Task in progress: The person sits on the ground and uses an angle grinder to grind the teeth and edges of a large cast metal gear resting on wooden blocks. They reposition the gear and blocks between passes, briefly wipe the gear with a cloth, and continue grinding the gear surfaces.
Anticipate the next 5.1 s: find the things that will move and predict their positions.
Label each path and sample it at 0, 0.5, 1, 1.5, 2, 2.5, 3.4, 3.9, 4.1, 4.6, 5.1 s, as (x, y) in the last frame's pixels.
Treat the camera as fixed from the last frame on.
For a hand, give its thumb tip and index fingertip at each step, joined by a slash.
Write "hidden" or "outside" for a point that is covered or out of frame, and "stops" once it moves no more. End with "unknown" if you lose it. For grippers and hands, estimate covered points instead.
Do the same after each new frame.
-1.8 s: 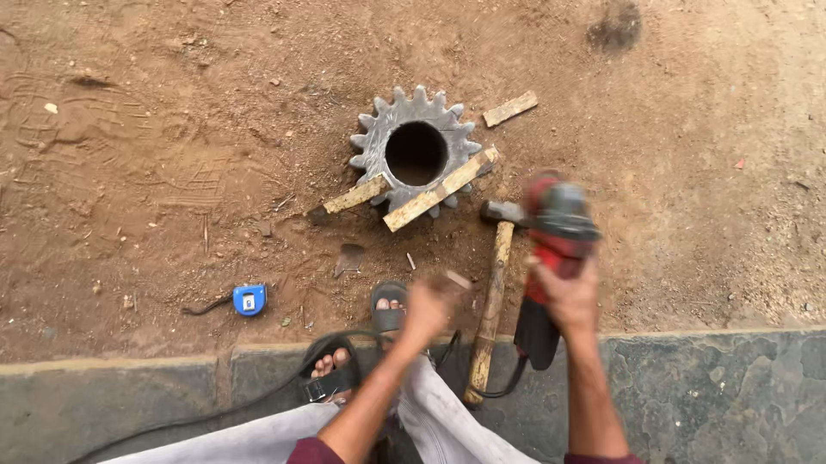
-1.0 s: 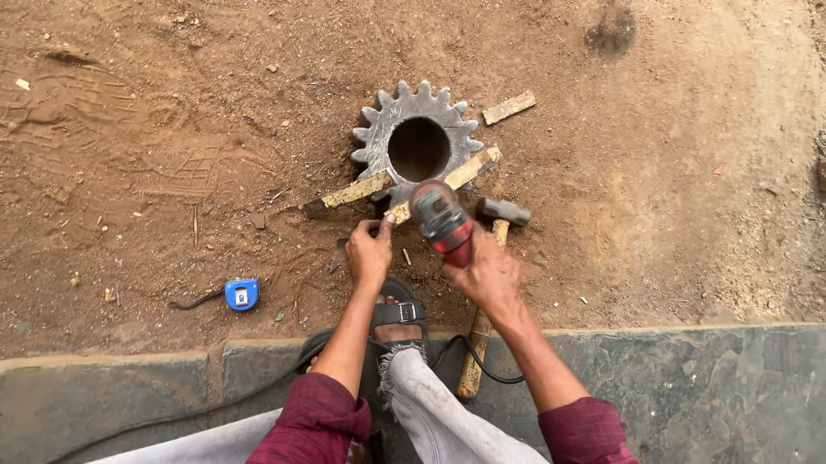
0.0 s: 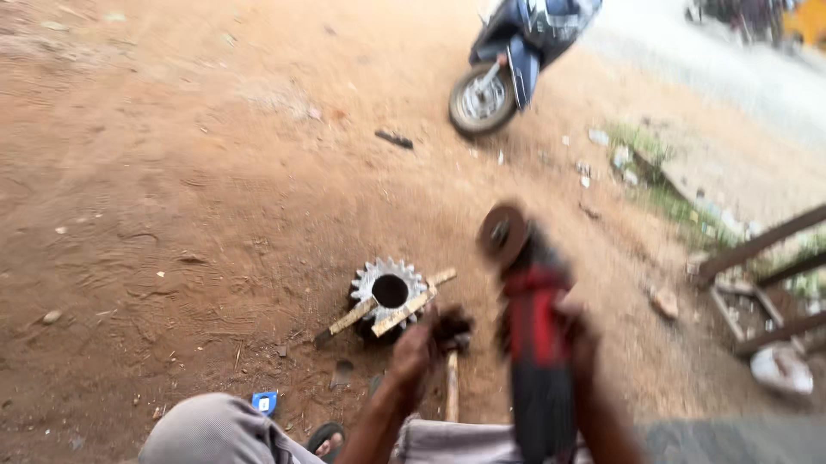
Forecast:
red and black angle grinder: (536, 329) (389, 453) outside outside outside outside outside outside outside outside outside
thin reddish-brown cutting disc: (502, 233) (380, 389) (427, 461) (450, 447) (457, 450) (456, 455) outside (500, 448) (512, 432) (521, 429) (510, 444)
small round metal lock nut: (498, 232) (382, 386) (433, 462) hidden hidden hidden hidden hidden hidden hidden hidden
left hand: (427, 311)/(459, 314) (351, 394)/(389, 391) outside outside outside outside outside outside outside (480, 456)/outside outside
right hand: (543, 316)/(517, 312) (406, 446)/(396, 449) outside outside/(434, 403) outside/(444, 418) outside/(436, 412) outside/(443, 443) (511, 433)/(490, 427) (491, 431)/(491, 414) (526, 424)/(511, 418) (517, 434)/(497, 420)

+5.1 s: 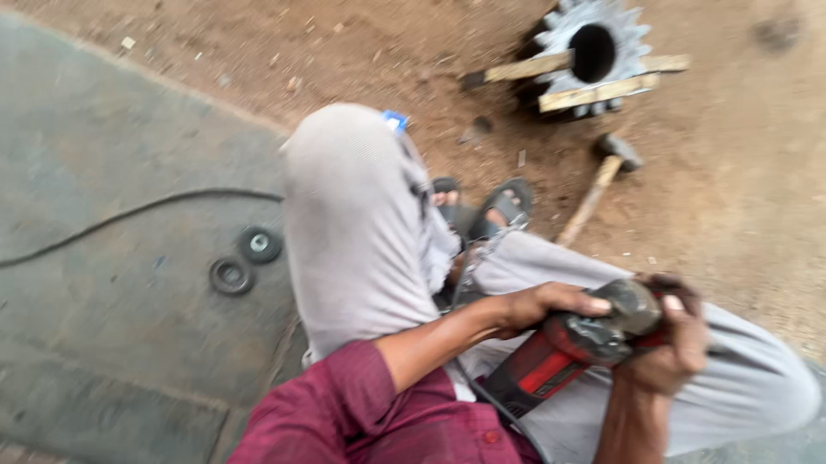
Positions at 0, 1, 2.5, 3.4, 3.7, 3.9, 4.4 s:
red and black angle grinder: (558, 354) (513, 334) (516, 322) (505, 340) (511, 344) (521, 344) (532, 346)
thin reddish-brown cutting disc: (661, 309) hidden (585, 269) hidden hidden hidden hidden
small round metal lock nut: hidden hidden (600, 272) (749, 382) (805, 424) (675, 344) (623, 297)
left hand: (601, 303)/(615, 321) (643, 274)/(624, 257) (523, 241)/(568, 278) (496, 240)/(558, 308) (514, 254)/(564, 316) (521, 258)/(573, 301) (531, 266)/(563, 289)
right hand: (680, 307)/(662, 279) (586, 253)/(598, 242) (597, 282)/(608, 265) (649, 411)/(645, 420) (802, 433)/(817, 413) (696, 361)/(713, 321) (624, 329)/(627, 288)

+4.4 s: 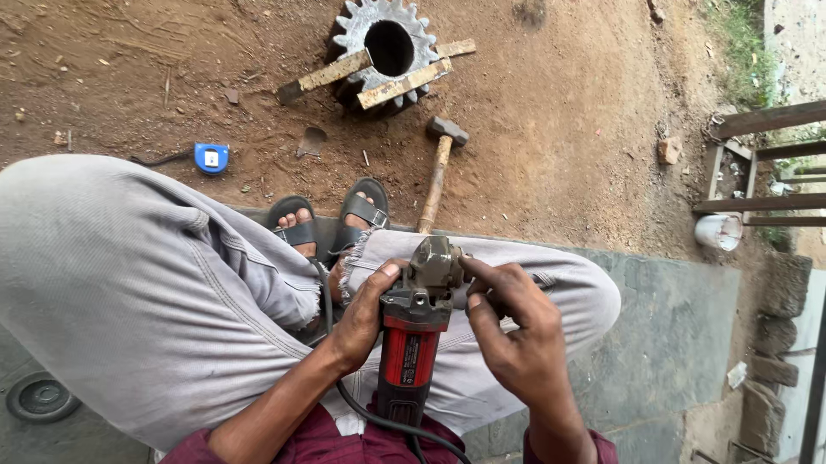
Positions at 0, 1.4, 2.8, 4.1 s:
red and black angle grinder: (413, 342) (465, 281) (358, 338) (375, 347)
thick dark grinding disc: (43, 397) (43, 397) (317, 281) (372, 283)
left hand: (388, 266)/(425, 276) outside (308, 271)/(301, 225) (340, 241)/(379, 250)
right hand: (475, 298)/(466, 261) (450, 297)/(457, 256) (330, 359)/(368, 321) (450, 284)/(448, 261)

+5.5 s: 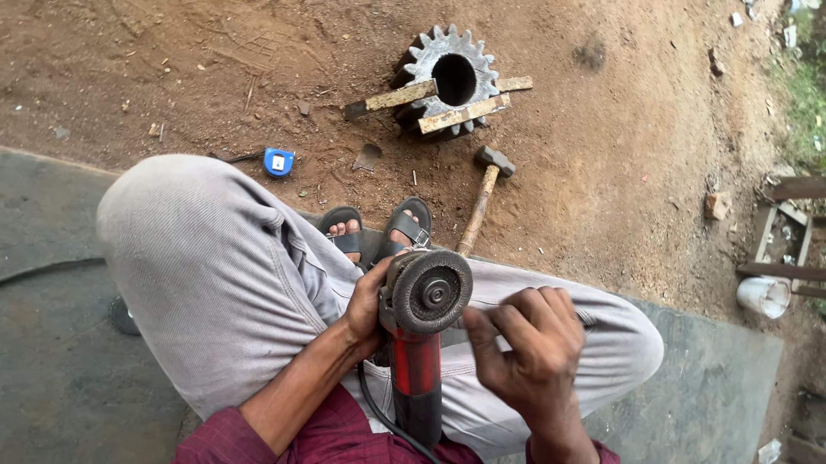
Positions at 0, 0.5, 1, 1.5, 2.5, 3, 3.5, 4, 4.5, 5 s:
red and black angle grinder: (416, 358) (424, 344) (428, 362) (438, 370) outside outside outside outside outside outside
thick dark grinding disc: (432, 293) (459, 284) (476, 315) (494, 352) outside outside outside outside outside outside
small round metal lock nut: (436, 294) (460, 285) (483, 317) hidden hidden hidden hidden outside hidden hidden
left hand: (397, 254)/(432, 262) (396, 267)/(430, 272) (405, 311)/(450, 303) (408, 326)/(456, 322) (577, 385)/(606, 306) (423, 235)/(430, 184) (708, 248)/(715, 214) (761, 254)/(777, 194) (785, 238)/(785, 190) (735, 228)/(778, 171)
right hand: (456, 309)/(477, 304) (432, 378)/(460, 324) (501, 386)/(532, 299) (485, 400)/(523, 289) (820, 414)/outside outside outside outside outside outside

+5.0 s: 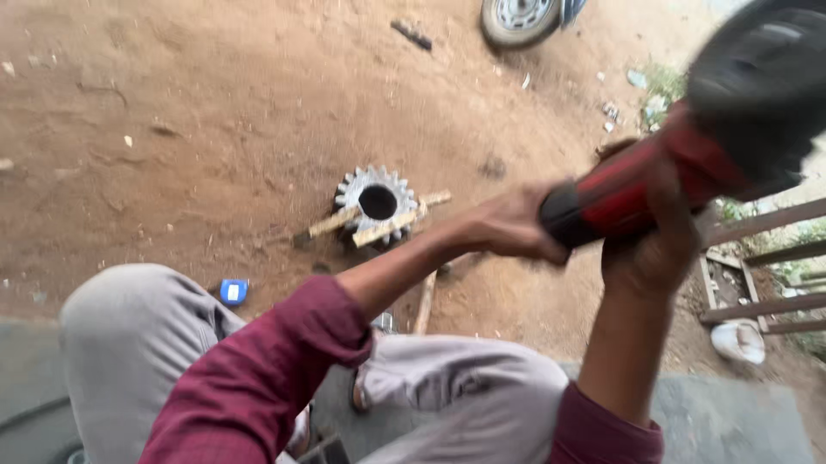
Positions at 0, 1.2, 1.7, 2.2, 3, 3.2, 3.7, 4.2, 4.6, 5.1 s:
red and black angle grinder: (658, 168) (582, 186) (538, 273) (456, 250) (437, 246) (435, 247) (430, 249) (438, 246) stops
thick dark grinding disc: (764, 58) (633, 87) (553, 219) (440, 222) (427, 217) (423, 216) (415, 223) (424, 218) stops
left hand: (556, 263)/(574, 219) (512, 267)/(523, 217) (498, 313)/(498, 292) (368, 251)/(350, 268) (369, 251)/(349, 266) (369, 248)/(350, 262) stops
right hand: (653, 165)/(674, 129) (600, 167)/(590, 152) (547, 252)/(551, 249) (442, 254)/(467, 245) (420, 250)/(445, 241) (420, 248)/(444, 237) (421, 245)/(445, 237) (424, 245)/(447, 236) (426, 243)/(447, 241) (427, 238)/(450, 235)

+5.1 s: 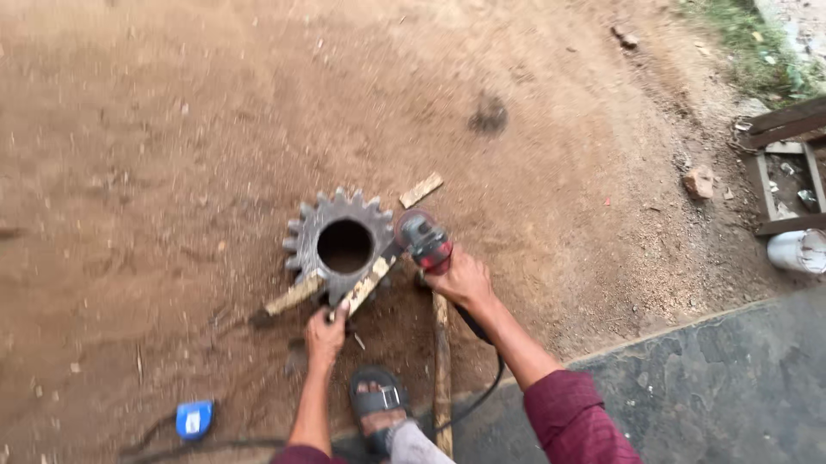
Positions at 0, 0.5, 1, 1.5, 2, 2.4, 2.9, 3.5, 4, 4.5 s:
red and black angle grinder: (439, 264) (441, 264) (450, 263) (450, 263) (461, 275) (440, 281) (428, 290) (425, 288) (409, 295) (418, 287)
thick dark grinding disc: (413, 229) (418, 229) (425, 227) (430, 221) (440, 233) (420, 237) (400, 252) (400, 251) (383, 259) (393, 251)
right hand: (422, 264)/(451, 244) (426, 265)/(456, 240) (434, 265)/(458, 243) (427, 267)/(451, 250) (446, 283)/(468, 261) (420, 291)/(444, 263) (414, 286)/(443, 267) (408, 295)/(439, 269) (393, 292)/(431, 267) (400, 298)/(429, 272)

